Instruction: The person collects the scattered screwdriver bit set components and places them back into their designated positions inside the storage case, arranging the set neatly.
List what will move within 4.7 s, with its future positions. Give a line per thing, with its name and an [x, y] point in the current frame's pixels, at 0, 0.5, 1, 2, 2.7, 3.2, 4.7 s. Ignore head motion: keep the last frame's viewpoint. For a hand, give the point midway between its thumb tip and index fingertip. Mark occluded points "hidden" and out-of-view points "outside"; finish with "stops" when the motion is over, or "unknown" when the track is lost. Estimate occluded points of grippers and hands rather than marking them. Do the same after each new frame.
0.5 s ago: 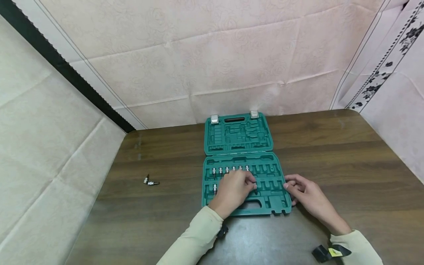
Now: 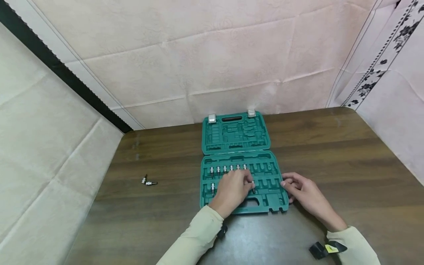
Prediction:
silver socket with black bit: [151, 183] [151, 183] [151, 183] [151, 183] [151, 183] [148, 179] [220, 165]
left hand: [252, 184] [251, 183] [251, 182] [226, 166] [146, 180] [149, 188] [220, 165]

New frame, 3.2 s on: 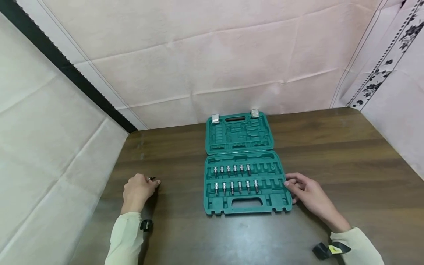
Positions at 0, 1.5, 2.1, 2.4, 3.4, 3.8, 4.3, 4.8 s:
silver socket with black bit: [153, 179] [224, 166] [254, 168] stops
left hand: [154, 188] [224, 165] [252, 168] [255, 166] [253, 164] [226, 158] [154, 170] [149, 183]

